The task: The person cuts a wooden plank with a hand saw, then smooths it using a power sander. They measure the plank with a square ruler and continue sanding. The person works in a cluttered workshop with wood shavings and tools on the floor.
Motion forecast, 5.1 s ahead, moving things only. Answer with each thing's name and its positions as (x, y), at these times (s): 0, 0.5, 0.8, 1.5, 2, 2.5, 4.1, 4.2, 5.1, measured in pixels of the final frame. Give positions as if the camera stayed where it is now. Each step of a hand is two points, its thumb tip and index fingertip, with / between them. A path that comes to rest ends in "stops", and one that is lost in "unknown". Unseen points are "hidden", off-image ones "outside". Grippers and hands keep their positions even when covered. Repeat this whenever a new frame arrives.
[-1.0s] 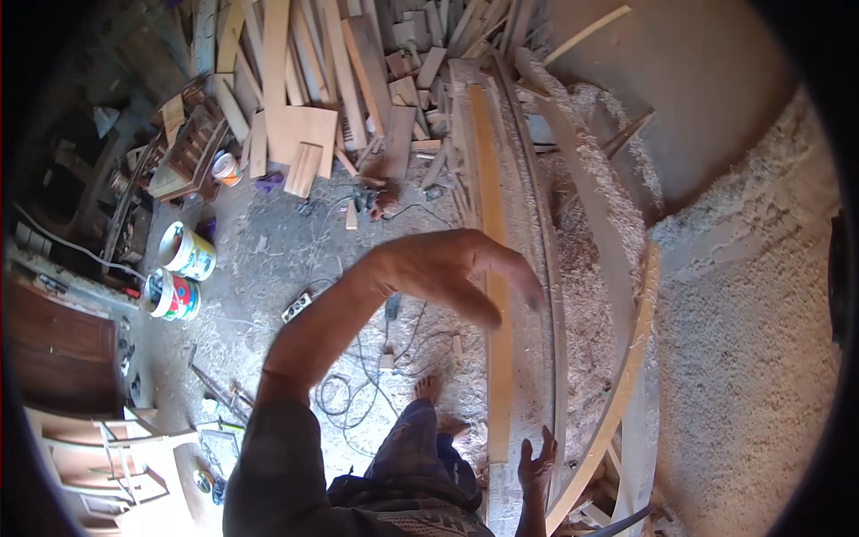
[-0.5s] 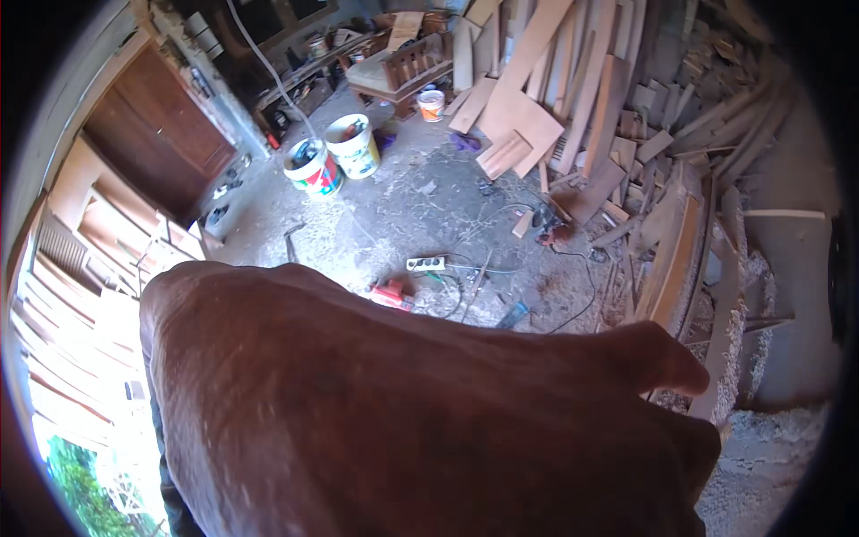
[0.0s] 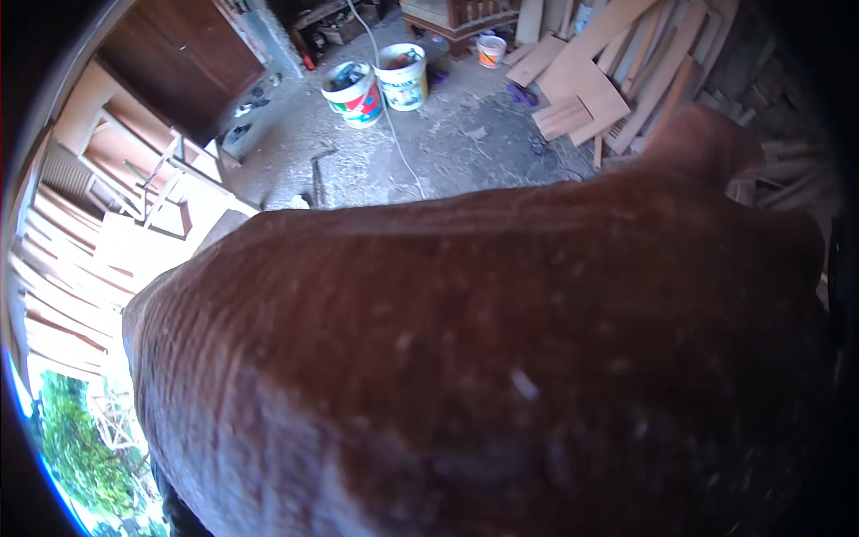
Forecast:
red electric planer: (424, 238) (424, 238) (424, 238) (424, 238) (412, 239) (414, 345) outside outside outside
long yellowish wooden plank: (686, 307) (686, 307) (686, 307) hidden hidden hidden (680, 438) (684, 453) (681, 426)
left hand: (538, 486)/(667, 407) (541, 357)/(657, 357) (431, 230)/(493, 216) (385, 374)/(359, 354) (359, 354)/(346, 338) (186, 239)/(230, 170) (593, 489)/(594, 483) (608, 494)/(611, 490) (636, 484)/(639, 447)
right hand: (649, 423)/(665, 414) (604, 406)/(622, 394) (526, 377)/(536, 366) (449, 293)/(451, 284) (424, 249)/(423, 237) (415, 359)/(431, 342) outside outside outside

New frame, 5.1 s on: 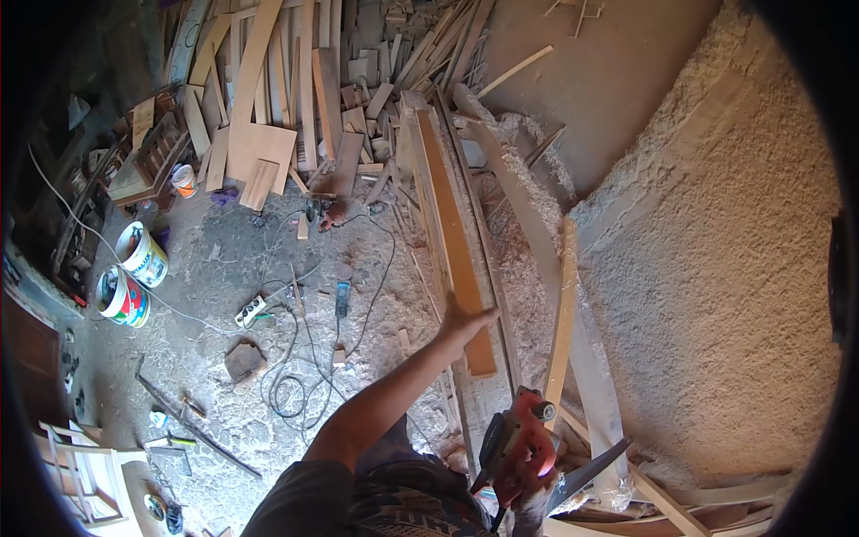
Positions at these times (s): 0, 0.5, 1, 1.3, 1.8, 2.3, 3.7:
red electric planer: (517, 443) (494, 374) (473, 358) (465, 329) (458, 279) (458, 269) (444, 200)
long yellowish wooden plank: (455, 242) (448, 256) (447, 223) stops
left hand: (498, 306)/(472, 291) (467, 349)/(439, 331) (450, 472)/(451, 471) (440, 448)/(435, 446) (405, 384)/(403, 386) (407, 402)/(406, 401) (378, 356)/(376, 356)
right hand: (528, 465)/(531, 439) (510, 399)/(504, 404) (474, 367)/(470, 380) (469, 340)/(468, 347) (464, 276)/(464, 291) (461, 267)/(464, 272) (442, 182)/(441, 198)

